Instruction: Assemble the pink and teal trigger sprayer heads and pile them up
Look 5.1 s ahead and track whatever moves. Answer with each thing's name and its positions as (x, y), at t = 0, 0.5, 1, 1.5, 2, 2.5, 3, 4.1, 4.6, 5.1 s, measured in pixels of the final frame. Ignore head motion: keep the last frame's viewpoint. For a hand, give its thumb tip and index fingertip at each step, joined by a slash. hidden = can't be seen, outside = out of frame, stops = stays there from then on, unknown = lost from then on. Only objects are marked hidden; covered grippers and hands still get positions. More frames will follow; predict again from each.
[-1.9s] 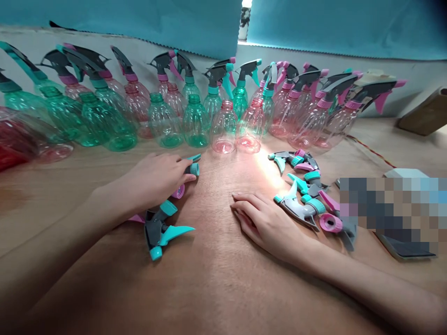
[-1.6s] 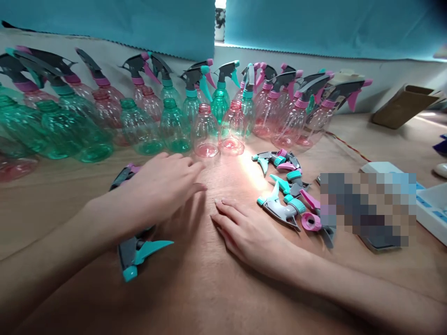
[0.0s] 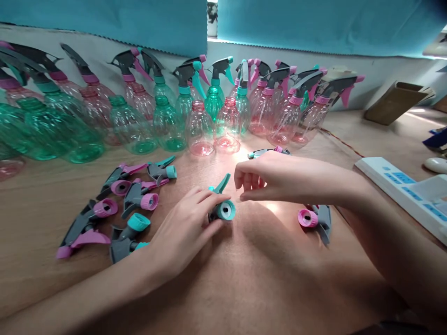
teal and grey sprayer head: (221, 205) (219, 215) (212, 202) (207, 196) (206, 198) (203, 192) (203, 195) (206, 200) stops
left hand: (222, 217)/(233, 202) (219, 224)/(226, 219) (215, 212)/(220, 204) (212, 205)/(212, 201) (212, 210)/(209, 202) (214, 206)/(209, 196) (212, 205)/(211, 197) (211, 213)/(211, 206) (214, 214)/(213, 205) (215, 216)/(216, 204)
right hand: (242, 199)/(246, 197) (228, 222)/(233, 209) (217, 215)/(225, 200) (208, 206)/(212, 195) (208, 202)/(211, 196) (220, 195)/(211, 197) (214, 193)/(208, 200) (217, 205)/(213, 207) (222, 192)/(227, 197) (218, 203)/(217, 209)

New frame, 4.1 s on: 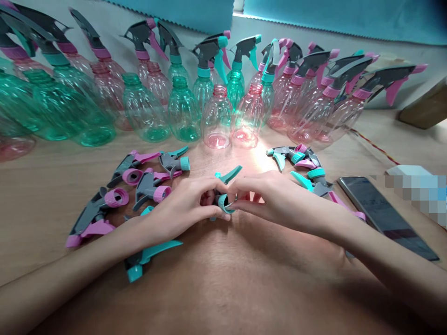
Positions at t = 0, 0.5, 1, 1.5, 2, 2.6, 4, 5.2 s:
left hand: (228, 212)/(228, 205) (232, 215)/(231, 204) (235, 217)/(234, 203) (236, 218)/(236, 202) (234, 221)/(236, 204) (237, 218)/(233, 205) (233, 219)/(233, 206) (232, 213)/(233, 195)
right hand: (236, 204)/(232, 207) (247, 192)/(254, 199) (241, 204)/(240, 211) (250, 199)/(246, 203) (246, 203)/(242, 208) (243, 207)/(232, 203) (243, 207)/(234, 209) (232, 200)/(228, 207)

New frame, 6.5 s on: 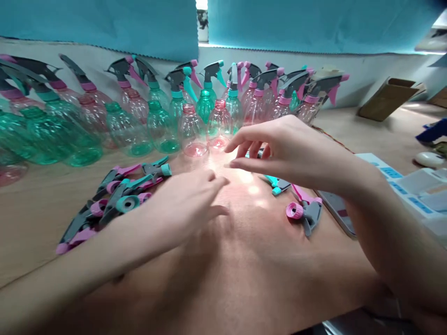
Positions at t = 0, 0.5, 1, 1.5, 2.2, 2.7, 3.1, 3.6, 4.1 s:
teal and grey sprayer head: hidden hidden (240, 188) (208, 209) (205, 219) (202, 223) (196, 217) (199, 216) (195, 220)
pink and grey sprayer head: (271, 156) (271, 156) (254, 170) (236, 177) (238, 166) stops
teal and grey sprayer head: (279, 185) (279, 185) (270, 206) (254, 204) hidden hidden hidden hidden hidden
pink and grey sprayer head: (305, 211) (305, 211) (299, 231) (279, 218) stops
right hand: (238, 161)/(231, 158) (274, 155)/(271, 153) (259, 192)/(255, 184) (247, 183)/(243, 180) (221, 210)/(219, 207) (221, 218)/(222, 211) (215, 216)/(218, 203) (213, 208)/(217, 198) (215, 205)/(217, 199)

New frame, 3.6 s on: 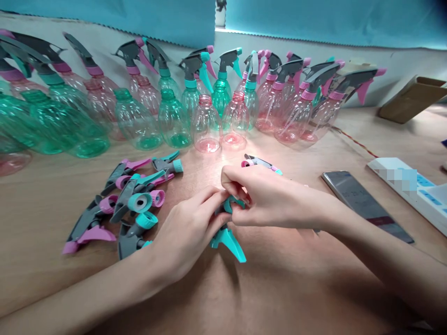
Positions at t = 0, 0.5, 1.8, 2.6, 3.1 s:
teal and grey sprayer head: (227, 221) (225, 227) (224, 211) stops
left hand: (223, 208)/(228, 212) (227, 213)/(231, 208) (225, 208)/(234, 192) (226, 211)/(239, 195) (226, 211)/(235, 197)
right hand: (237, 211)/(245, 201) (240, 208)/(246, 203) (235, 199)/(245, 202) (243, 201)/(242, 208) (248, 201)/(245, 206)

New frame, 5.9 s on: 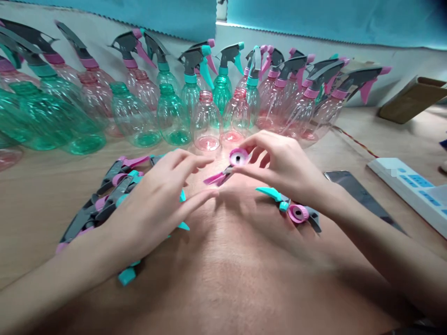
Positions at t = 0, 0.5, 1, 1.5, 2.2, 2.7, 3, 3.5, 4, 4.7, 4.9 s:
pink and grey sprayer head: (233, 166) (222, 208) (227, 227) (220, 222) (217, 222) (216, 230) (216, 230) (215, 231) (218, 232) (221, 234) (221, 234)
left hand: (212, 191)/(213, 165) (222, 201)/(221, 195) (230, 221)/(229, 206) (225, 213)/(234, 196) (227, 211)/(231, 192) (228, 224)/(229, 213) (227, 225)/(229, 212) (228, 228)/(225, 225) (227, 228)/(235, 208) (227, 231)/(235, 214) (227, 232)/(235, 216)
right hand: (236, 168)/(241, 160) (232, 212)/(224, 200) (230, 221)/(225, 207) (229, 217)/(224, 187) (228, 218)/(209, 177) (230, 216)/(231, 201) (229, 219)/(240, 223) (225, 222)/(241, 228) (240, 208)/(250, 216) (243, 215)/(247, 215) (245, 218)/(239, 223)

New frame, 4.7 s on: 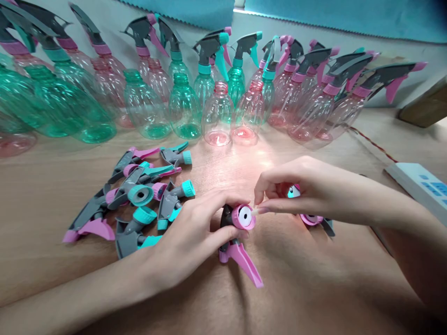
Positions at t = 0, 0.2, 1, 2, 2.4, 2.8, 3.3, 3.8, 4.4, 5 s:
pink and grey sprayer head: (234, 230) (234, 230) (235, 231) (235, 233) (237, 225) (224, 221) (166, 181) (188, 191) stops
teal and grey sprayer head: (293, 192) (293, 192) (293, 192) (293, 192) (293, 192) (293, 192) (293, 192) (293, 192) (288, 181) (268, 241)
left hand: (239, 227)/(248, 210) (239, 229)/(247, 212) (245, 232)/(241, 217) (250, 231)/(245, 211) (250, 219)/(242, 199) (243, 216)/(243, 196) (179, 175)/(178, 163) (214, 190)/(210, 171) (263, 198)/(256, 187) (262, 231)/(261, 200)
right hand: (259, 212)/(262, 212) (260, 216)/(253, 220) (256, 225)/(256, 226) (259, 221)/(256, 223) (250, 202)/(255, 210) (253, 206)/(245, 204) (276, 201)/(268, 182) (300, 179)/(308, 180) (267, 181)/(270, 169) (253, 222)/(255, 210)

